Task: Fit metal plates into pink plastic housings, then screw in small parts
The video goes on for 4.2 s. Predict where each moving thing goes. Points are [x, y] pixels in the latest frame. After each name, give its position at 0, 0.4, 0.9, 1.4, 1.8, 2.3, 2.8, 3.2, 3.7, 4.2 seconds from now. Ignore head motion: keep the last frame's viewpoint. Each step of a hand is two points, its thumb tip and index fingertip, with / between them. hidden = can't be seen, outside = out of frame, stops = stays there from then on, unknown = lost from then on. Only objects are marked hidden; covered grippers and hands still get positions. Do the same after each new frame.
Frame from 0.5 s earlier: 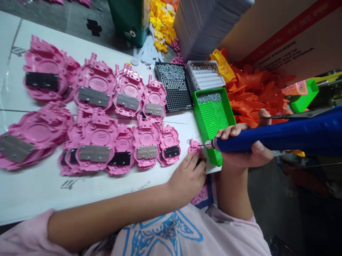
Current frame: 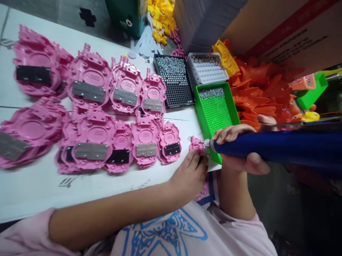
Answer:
blue electric screwdriver: [281, 147] [317, 139] [317, 102] [319, 100] [336, 101] [303, 141] [289, 139] [312, 143] outside outside
pink housing with black plate: [197, 151] [199, 149] [195, 149] [196, 149] [196, 148] [196, 149] [197, 149] [196, 148] [207, 177] [211, 175]
pink housing with black plate: [169, 142] [169, 142] [169, 142] [169, 142] [169, 142] [169, 142] [169, 142] [169, 142] [169, 142] [192, 141]
left hand: [206, 174]/[208, 164] [204, 174]/[208, 165] [200, 172]/[207, 164] [201, 173]/[207, 164] [202, 173]/[207, 164] [204, 174]/[207, 164] [206, 174]/[207, 165] [204, 175]/[206, 166] [195, 187]/[202, 177] [189, 162]/[196, 152]
right hand: [253, 153]/[240, 138] [313, 140]/[315, 112] [289, 103]/[273, 103] [285, 104]/[270, 105] [296, 105]/[276, 105] [277, 147]/[275, 127] [253, 148]/[244, 133] [246, 148]/[241, 132] [307, 206]/[314, 182] [295, 204]/[291, 188]

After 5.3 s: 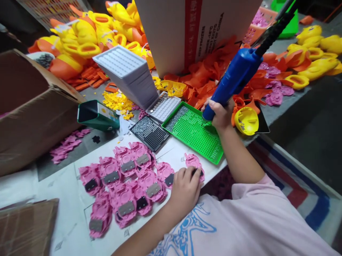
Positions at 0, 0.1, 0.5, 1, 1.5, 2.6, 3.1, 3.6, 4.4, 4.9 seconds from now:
blue electric screwdriver: [232, 82] [232, 83] [231, 83] [231, 101] [232, 125] [222, 134] [229, 108] [234, 87] [232, 97] [210, 137]

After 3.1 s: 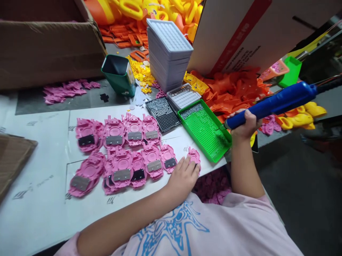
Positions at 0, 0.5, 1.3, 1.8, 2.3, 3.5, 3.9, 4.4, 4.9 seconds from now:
blue electric screwdriver: [255, 115] [261, 101] [269, 105] [243, 128] [238, 138] [263, 101] [260, 100] [257, 99] [260, 121]
pink housing with black plate: [194, 159] [194, 158] [194, 158] [194, 158] [194, 159] [199, 168] [202, 172] hidden hidden
pink housing with black plate: [168, 159] [168, 159] [168, 159] [168, 159] [168, 159] [171, 156] [176, 156] [184, 160] [186, 160]
left hand: [195, 173]/[199, 166] [195, 173]/[199, 166] [195, 173]/[200, 166] [197, 173]/[200, 166] [197, 174]/[200, 167] [203, 184]/[201, 166] [203, 188]/[201, 171] [206, 204]/[210, 185] [197, 176]/[198, 170]

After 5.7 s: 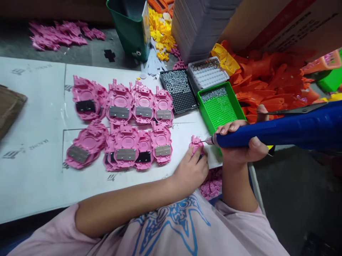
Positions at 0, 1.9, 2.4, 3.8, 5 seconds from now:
blue electric screwdriver: [281, 132] [331, 99] [330, 114] [276, 132] [268, 146]
right hand: [254, 139]/[249, 127] [285, 108]/[282, 105] [315, 115]/[288, 112] [250, 141]/[252, 120] [222, 155]/[215, 138]

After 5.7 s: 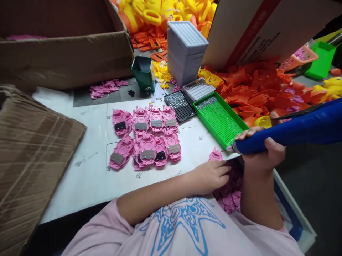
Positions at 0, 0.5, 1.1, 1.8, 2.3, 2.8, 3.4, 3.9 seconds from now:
blue electric screwdriver: [291, 132] [310, 141] [283, 84] [279, 84] [277, 84] [305, 94] [269, 115] [262, 123]
pink housing with grey plate: [173, 146] [172, 146] [208, 156] stops
left hand: [224, 181]/[227, 177] [177, 154]/[176, 143] [211, 170]/[215, 162] [212, 172]/[214, 162] [212, 172]/[214, 161] [211, 170]/[214, 160] [212, 169]/[214, 160] [211, 167]/[214, 160]
right hand: [265, 139]/[264, 128] [274, 149]/[284, 137] [257, 92]/[262, 94] [252, 92]/[257, 94] [253, 93]/[257, 94] [274, 107]/[264, 104] [237, 130]/[230, 129] [234, 135]/[237, 118]

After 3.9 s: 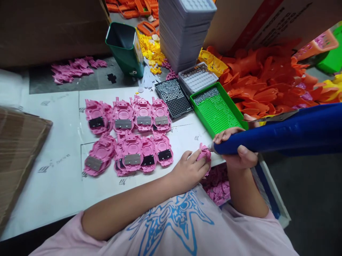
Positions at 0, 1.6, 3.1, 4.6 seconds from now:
blue electric screwdriver: [281, 137] [313, 86] [307, 120] [274, 145]
right hand: [239, 147]/[244, 125] [272, 99]/[278, 93] [290, 131]/[278, 120] [244, 154]/[247, 134]

